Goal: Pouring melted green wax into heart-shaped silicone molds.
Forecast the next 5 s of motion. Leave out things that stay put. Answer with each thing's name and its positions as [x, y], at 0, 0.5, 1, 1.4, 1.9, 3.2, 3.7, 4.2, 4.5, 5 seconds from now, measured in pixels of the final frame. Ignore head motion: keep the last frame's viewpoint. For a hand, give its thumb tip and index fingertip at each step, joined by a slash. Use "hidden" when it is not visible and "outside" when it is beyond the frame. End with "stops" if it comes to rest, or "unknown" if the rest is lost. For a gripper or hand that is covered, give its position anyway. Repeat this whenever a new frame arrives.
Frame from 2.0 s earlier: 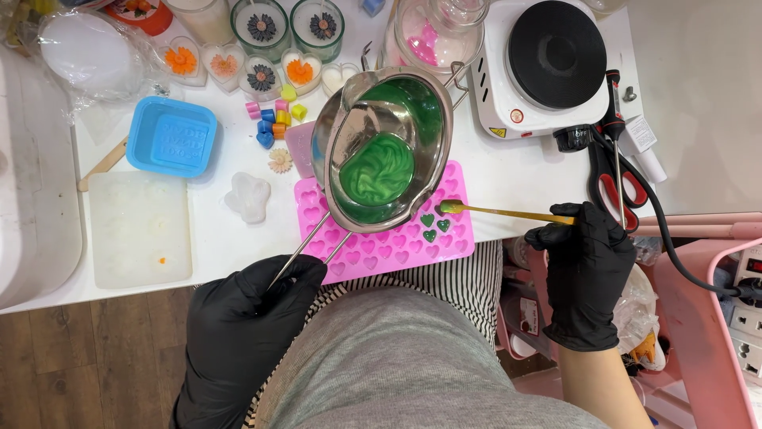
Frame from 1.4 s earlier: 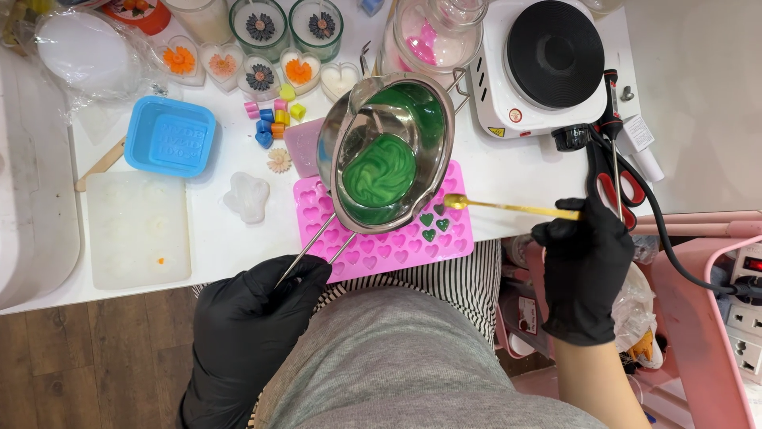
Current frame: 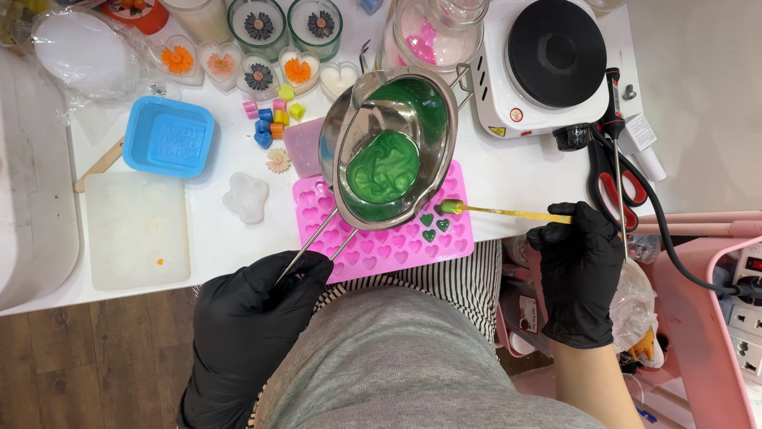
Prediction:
steel melting pot with wire handle: [391, 150] [392, 149] [395, 154] [413, 162] [386, 152] [404, 158] [400, 154] [390, 147] stops
long gold spoon: [507, 212] [508, 214] [526, 201] [483, 187] [507, 203] [480, 184] [492, 192] [506, 210] stops
left hand: [322, 278]/[312, 253] [323, 279]/[313, 253] [329, 283]/[321, 256] [342, 285]/[334, 262] [322, 281]/[312, 259] [337, 282]/[325, 260] [333, 279]/[321, 257] [323, 274]/[309, 252] stops
right hand: [587, 217]/[570, 210] [590, 219]/[568, 216] [610, 212]/[594, 199] [559, 191]/[536, 185] [588, 202]/[562, 201] [573, 193]/[551, 182] [577, 194]/[551, 189] [570, 215]/[555, 209] [587, 213]/[562, 208] [585, 210]/[558, 207]

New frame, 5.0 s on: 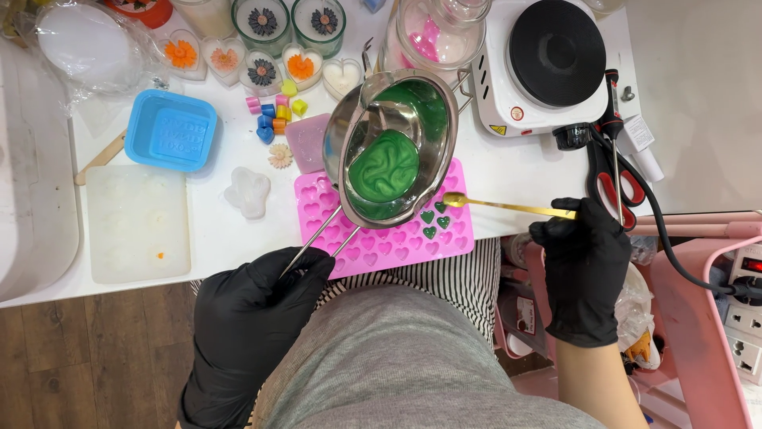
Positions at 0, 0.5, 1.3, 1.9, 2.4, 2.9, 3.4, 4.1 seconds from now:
steel melting pot with wire handle: [393, 149] [419, 161] [393, 145] [393, 147] [412, 160] [399, 151] [388, 143] [390, 145]
long gold spoon: [510, 207] [485, 190] [506, 212] [512, 218] [482, 185] [508, 199] [507, 214] [511, 210]
left hand: [327, 275]/[313, 252] [346, 281]/[337, 258] [324, 272]/[308, 243] [323, 273]/[309, 246] [339, 280]/[329, 257] [330, 272]/[316, 252] [316, 277]/[304, 248] [319, 277]/[305, 249]
right hand: [586, 211]/[559, 208] [558, 193]/[536, 188] [586, 219]/[561, 212] [591, 230]/[567, 230] [573, 192]/[550, 185] [601, 205]/[571, 197] [590, 227]/[571, 216] [596, 223]/[571, 213]

